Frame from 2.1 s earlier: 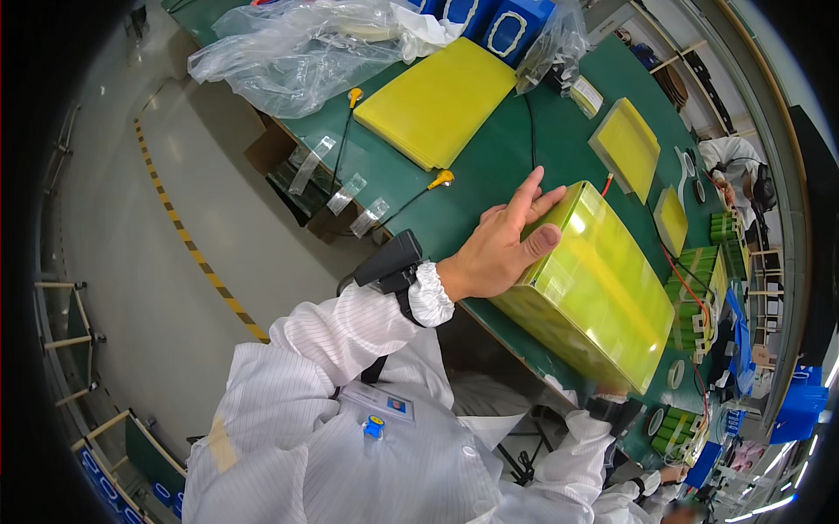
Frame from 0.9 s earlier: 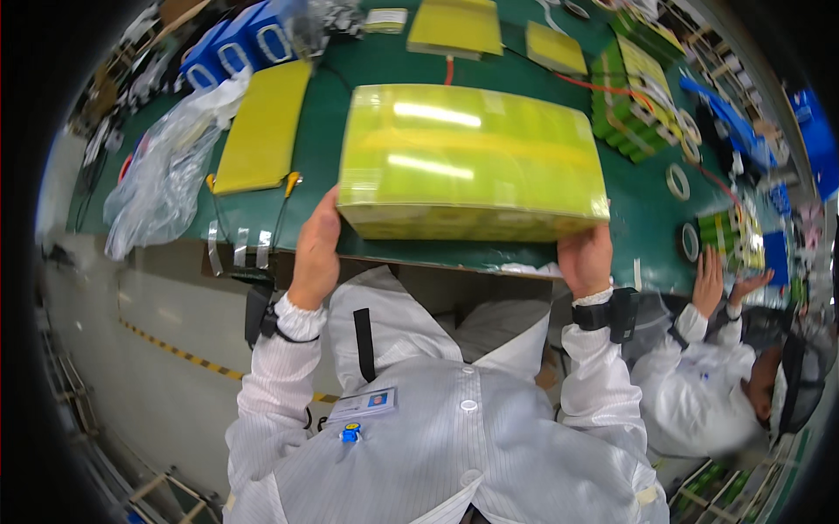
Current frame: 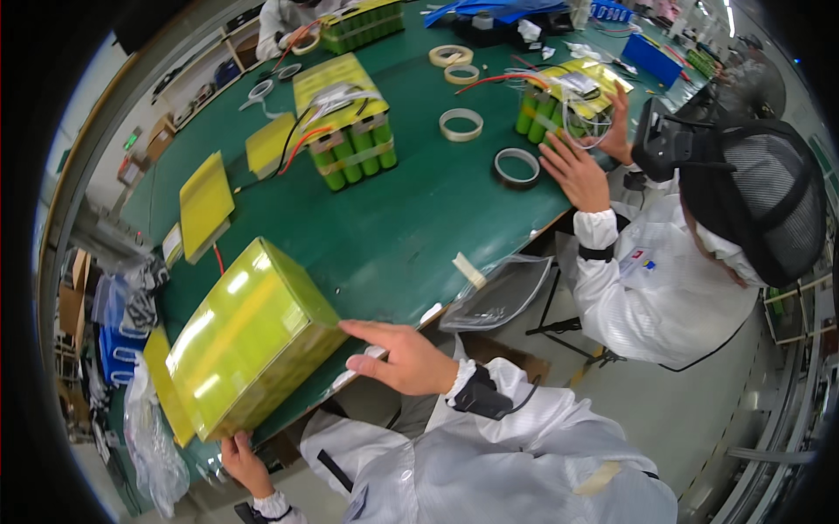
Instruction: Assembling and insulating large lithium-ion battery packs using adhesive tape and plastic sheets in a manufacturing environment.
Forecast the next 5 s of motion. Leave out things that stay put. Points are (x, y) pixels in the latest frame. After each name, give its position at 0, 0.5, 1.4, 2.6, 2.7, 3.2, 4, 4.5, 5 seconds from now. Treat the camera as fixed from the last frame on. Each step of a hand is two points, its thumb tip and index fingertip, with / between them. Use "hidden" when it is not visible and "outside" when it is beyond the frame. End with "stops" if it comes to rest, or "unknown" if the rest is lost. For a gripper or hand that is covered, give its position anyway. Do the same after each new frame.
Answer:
left hand: (236, 431)/(236, 423) (235, 432)/(235, 429) (227, 449)/(216, 436) (204, 455)/(210, 425) (206, 452)/(211, 422) (215, 440)/(222, 411) (215, 436)/(224, 399) (198, 410)/(210, 378) (192, 398)/(205, 366)
right hand: (353, 365)/(347, 324) (352, 334)/(349, 322) (364, 350)/(355, 312) (315, 279)/(314, 269) (310, 264)/(308, 254) (309, 253)/(302, 252) (310, 223)/(296, 247) (327, 241)/(303, 254) (344, 250)/(325, 249)

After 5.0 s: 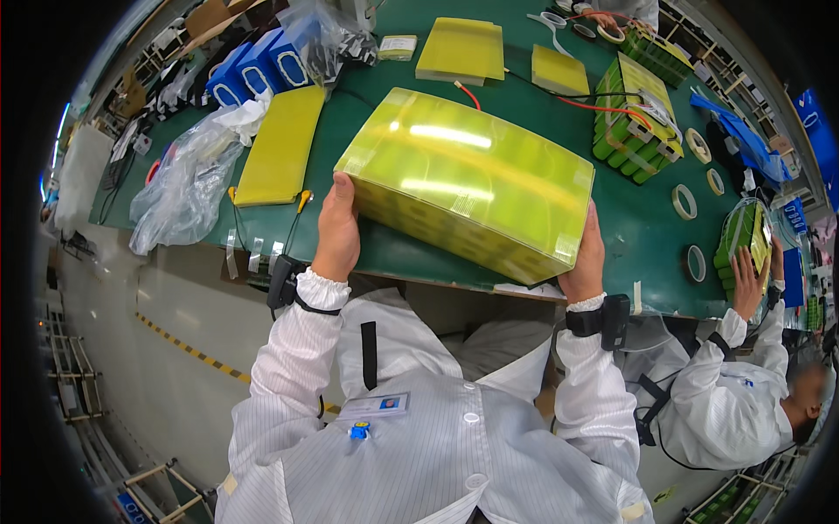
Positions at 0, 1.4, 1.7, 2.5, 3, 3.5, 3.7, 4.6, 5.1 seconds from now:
large battery pack covered in yellow sheets: (468, 185) (471, 182) (469, 181) (476, 185) (488, 177) (458, 128) (425, 131) (400, 114) (412, 124)
left hand: (335, 172)/(364, 159) (337, 179)/(365, 167) (343, 182)/(365, 166) (381, 199)/(386, 181) (379, 189)/(376, 168) (374, 195)/(366, 168) (375, 210)/(367, 184) (359, 203)/(353, 179) (393, 241)/(363, 202)
right hand: (594, 205)/(572, 187) (593, 205)/(569, 188) (593, 203)/(563, 186) (627, 196)/(589, 188) (622, 94)/(616, 73) outside/(493, 9) outside/(452, 9) (414, 233)/(459, 194) (483, 220)/(490, 210)

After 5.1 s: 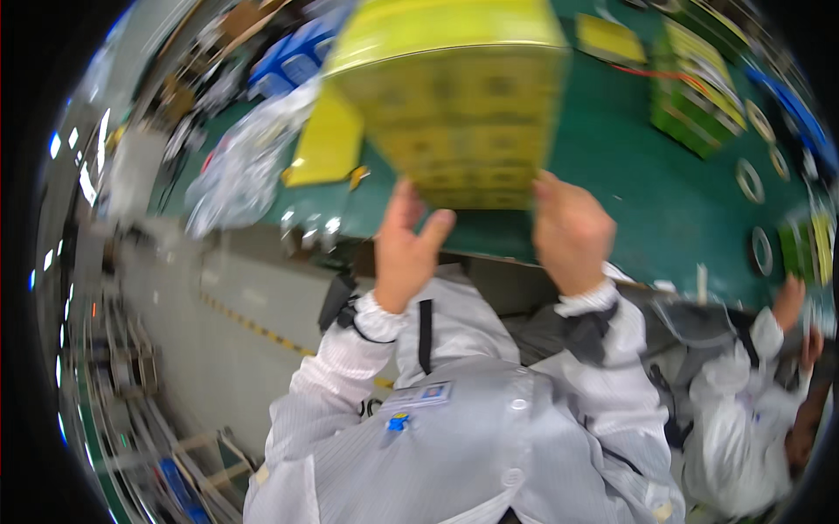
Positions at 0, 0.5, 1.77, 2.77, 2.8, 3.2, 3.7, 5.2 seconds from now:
strip of clear tape: (330, 233) (330, 233) (333, 226) (318, 244) (333, 254) (487, 298) (512, 311) (618, 178)
left hand: (448, 214)/(417, 177) (347, 272)/(338, 268) (333, 241)/(328, 241) (282, 262)/(274, 260) (300, 269)/(295, 269) (410, 305)/(439, 319) (443, 320)/(476, 329) (408, 156)/(455, 147)
right hand: (538, 192)/(546, 181) (385, 276)/(379, 262) (369, 242)/(355, 226) (390, 263)/(382, 255) (409, 254)/(398, 260) (537, 274)/(510, 293) (546, 269)/(534, 285) (636, 183)/(626, 174)

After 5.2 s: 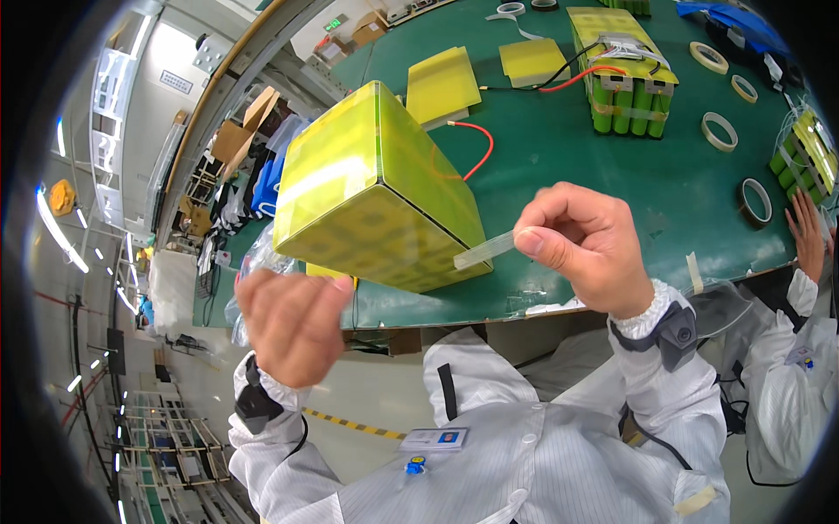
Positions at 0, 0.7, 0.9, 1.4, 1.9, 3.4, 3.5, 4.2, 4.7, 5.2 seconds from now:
large battery pack covered in yellow sheets: (378, 194) (400, 173) (419, 187) (419, 187) (410, 181) (409, 182) (408, 177) (416, 173) (426, 176) (410, 185)
strip of clear tape: (485, 250) (532, 191) (542, 179) (507, 200) (458, 262) (443, 243) (446, 243) (449, 241) (454, 240) (445, 234)
left hand: (336, 289)/(350, 282) (370, 221)/(352, 129) (372, 213)/(378, 140) (389, 240)/(412, 219) (411, 238)/(433, 212) (417, 240)/(435, 216) (417, 241)/(434, 216) (419, 242)/(432, 216) (398, 240)/(353, 121) (387, 236)/(350, 127)
right hand: (523, 238)/(519, 228) (402, 302)/(414, 203) (456, 302)/(496, 209) (514, 264)/(527, 220) (478, 262)/(483, 256) (450, 248)/(481, 230) (458, 242)/(483, 226) (450, 230)/(462, 222) (447, 231)/(461, 219) (451, 216)/(467, 187)

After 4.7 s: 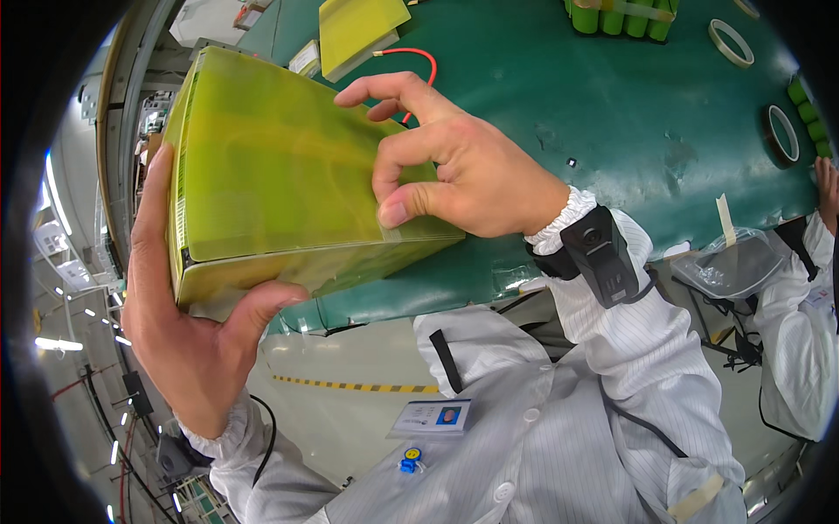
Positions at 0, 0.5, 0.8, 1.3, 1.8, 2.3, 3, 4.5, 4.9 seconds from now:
large battery pack covered in yellow sheets: (295, 177) (288, 189) (272, 193) (285, 187) (288, 187) (281, 187) (290, 185) (273, 198) (273, 207)
left hand: (294, 289)/(155, 152) (287, 272)/(169, 151) (231, 267)/(147, 168) (242, 255)/(162, 159) (251, 258)/(165, 156) (255, 251)/(165, 155) (254, 266)/(164, 165) (269, 261)/(160, 158) (212, 358)/(186, 363)
right hand: (375, 226)/(391, 200) (378, 194)/(392, 144) (356, 267)/(360, 228) (358, 253)/(371, 222) (362, 245)/(370, 205) (360, 247)/(374, 229) (363, 254)/(387, 239) (389, 242)/(383, 207) (491, 296)/(486, 285)

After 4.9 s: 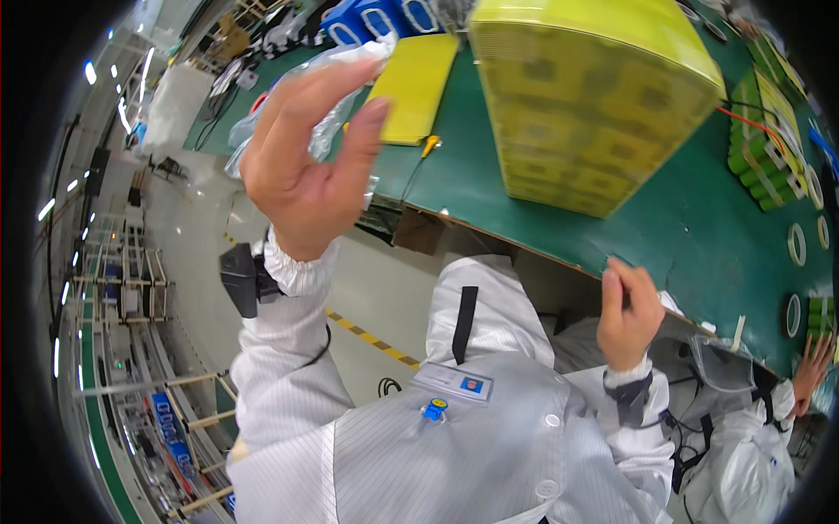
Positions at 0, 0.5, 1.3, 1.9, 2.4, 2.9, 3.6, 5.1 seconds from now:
strip of clear tape: (371, 191) (369, 193) (365, 188) (358, 178) (347, 180) (484, 285) (599, 310) (720, 249)
left hand: (391, 97)/(382, 62) (373, 222)/(369, 210) (355, 192)/(348, 192) (341, 176)/(345, 182) (279, 161)/(276, 160) (461, 263)/(449, 248) (566, 303)/(549, 271) (536, 235)/(535, 231)
right hand: (611, 271)/(613, 261) (403, 229)/(395, 201) (385, 214)/(387, 202) (380, 211)/(382, 198) (378, 218)/(378, 197) (538, 298)/(522, 303) (608, 320)/(594, 328) (688, 286)/(704, 263)

